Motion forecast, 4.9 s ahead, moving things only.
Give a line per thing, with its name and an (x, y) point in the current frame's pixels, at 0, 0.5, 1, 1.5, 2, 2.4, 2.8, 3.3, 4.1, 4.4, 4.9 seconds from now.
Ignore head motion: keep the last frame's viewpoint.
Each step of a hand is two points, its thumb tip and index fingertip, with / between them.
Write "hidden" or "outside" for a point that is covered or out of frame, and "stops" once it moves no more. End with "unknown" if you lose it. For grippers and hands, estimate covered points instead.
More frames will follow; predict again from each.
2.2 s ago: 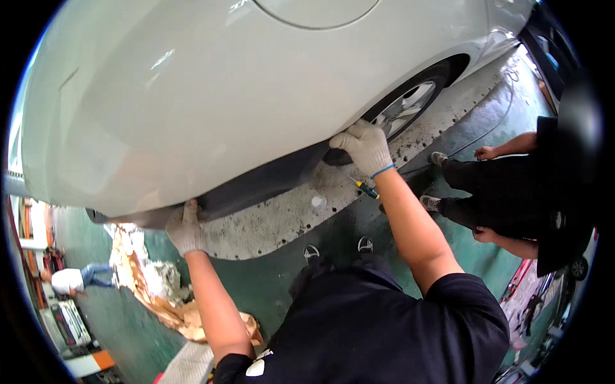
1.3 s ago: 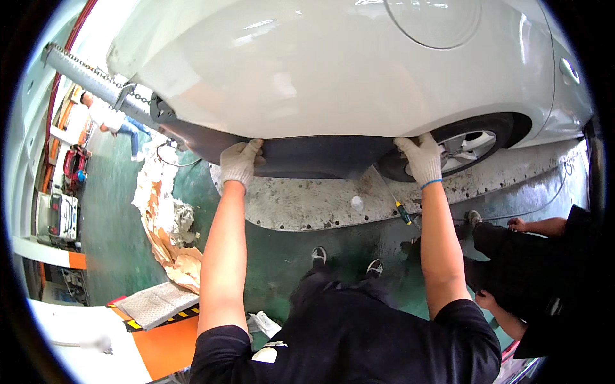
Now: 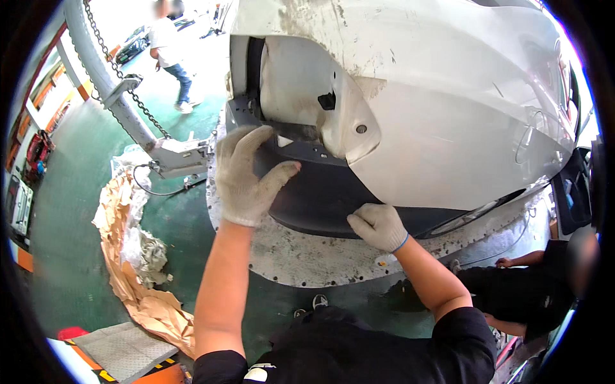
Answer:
dark gray rear bumper cover: (312, 192) (320, 211) (274, 160) (267, 141) (273, 140) (276, 136) (273, 136) (271, 116) (270, 132) (270, 119) (255, 100)
left hand: (297, 162)/(265, 129) (304, 185)/(292, 125) (301, 181)/(304, 139) (253, 151)/(244, 114) (258, 164)/(251, 126) (260, 160)/(255, 127) (259, 157)/(252, 127) (251, 141)/(252, 116) (135, 246)/(133, 251) (161, 234)/(160, 240) (185, 157)/(184, 159)
right hand: (350, 220)/(358, 224) (352, 217)/(356, 225) (342, 175)/(345, 162) (278, 133)/(288, 123) (257, 127)/(286, 104) (259, 126)/(288, 108) (258, 128)/(282, 112) (260, 118)/(279, 107) (278, 113)/(299, 114) (286, 109)/(311, 116) (305, 116)/(340, 137)

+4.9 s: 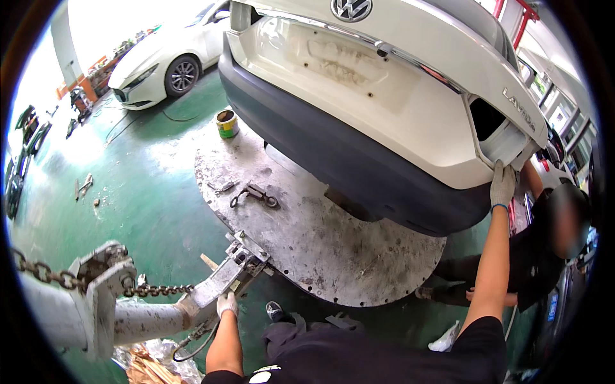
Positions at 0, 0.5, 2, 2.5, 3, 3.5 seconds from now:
dark gray rear bumper cover: (336, 163) (330, 152) (258, 106) stops
white trunk lid: (360, 67) (360, 67) (360, 67) (360, 67) (360, 67) (359, 44)
left hand: (230, 292)/(225, 295) (291, 156)/(278, 148) (227, 197)/(222, 200) (229, 197)/(226, 197) stops
right hand: (498, 160)/(501, 161) (499, 167)/(504, 170) (437, 144)/(446, 141) (431, 141)/(440, 138) (431, 140)/(439, 138) (426, 138)/(434, 138)

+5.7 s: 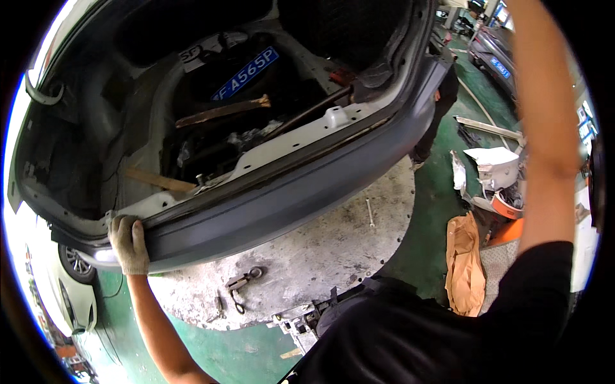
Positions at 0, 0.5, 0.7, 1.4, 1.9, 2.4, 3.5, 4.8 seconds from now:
dark gray rear bumper cover: (288, 202) (300, 197) (295, 197) (272, 208) (264, 208) (264, 208) (304, 182) (287, 152)
left hand: (134, 227)/(131, 226) (191, 239)/(156, 202) (234, 253)/(177, 190) (225, 233)/(181, 196) (212, 220)/(188, 194) (208, 219)/(186, 196) (190, 221)/(172, 205) (227, 180)/(202, 170)

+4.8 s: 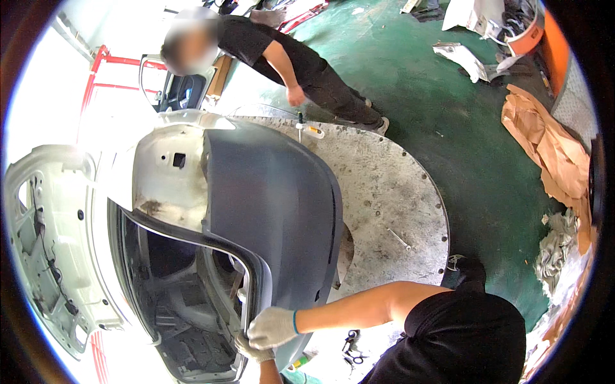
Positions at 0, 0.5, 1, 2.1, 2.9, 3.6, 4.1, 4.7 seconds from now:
dark gray rear bumper cover: (293, 259) (296, 293) (277, 313) (278, 357) (286, 356) stops
left hand: (251, 333)/(242, 330) (253, 335)/(241, 333) (255, 341)/(241, 339) (396, 338)/(385, 344) (551, 306)/(557, 293) unknown
right hand: (254, 345)/(263, 338) (281, 348)/(287, 341) (275, 354)/(280, 346) (248, 311)/(244, 307) (351, 339)/(348, 337) outside unknown

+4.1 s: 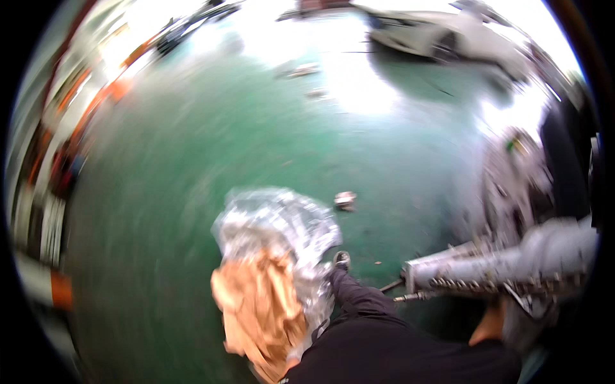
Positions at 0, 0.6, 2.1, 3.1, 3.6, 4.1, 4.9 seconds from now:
dark gray rear bumper cover: (567, 163) (567, 163) (583, 189) (574, 203) (568, 180) (578, 192) (588, 207)
left hand: (299, 328)/(299, 330) (319, 161)/(318, 166) (571, 162)/(579, 158) stops
right hand: (317, 265)/(316, 262) (458, 319)/(456, 322) (577, 174)/(576, 172) (574, 165)/(572, 170) (577, 178)/(576, 179) (586, 183)/(583, 183) (583, 186)/(587, 189)

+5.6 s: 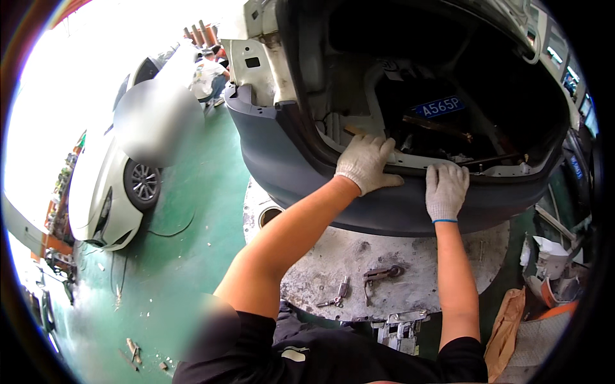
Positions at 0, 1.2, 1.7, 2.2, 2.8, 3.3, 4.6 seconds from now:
dark gray rear bumper cover: (408, 206) (301, 160) (287, 159) (276, 155) (271, 152) (308, 185) (263, 140)
left hand: (398, 180)/(390, 144) (250, 111)/(247, 103) (248, 89)/(258, 84) (250, 74)/(258, 70) (235, 76)/(245, 67) (212, 65)/(227, 52) (222, 68)/(240, 56)
right hand: (433, 168)/(438, 167) (350, 156)/(358, 152) (377, 179)/(389, 172) (359, 172)/(368, 168) (386, 192)/(394, 182) (382, 188)/(394, 182) (347, 164)/(354, 163)

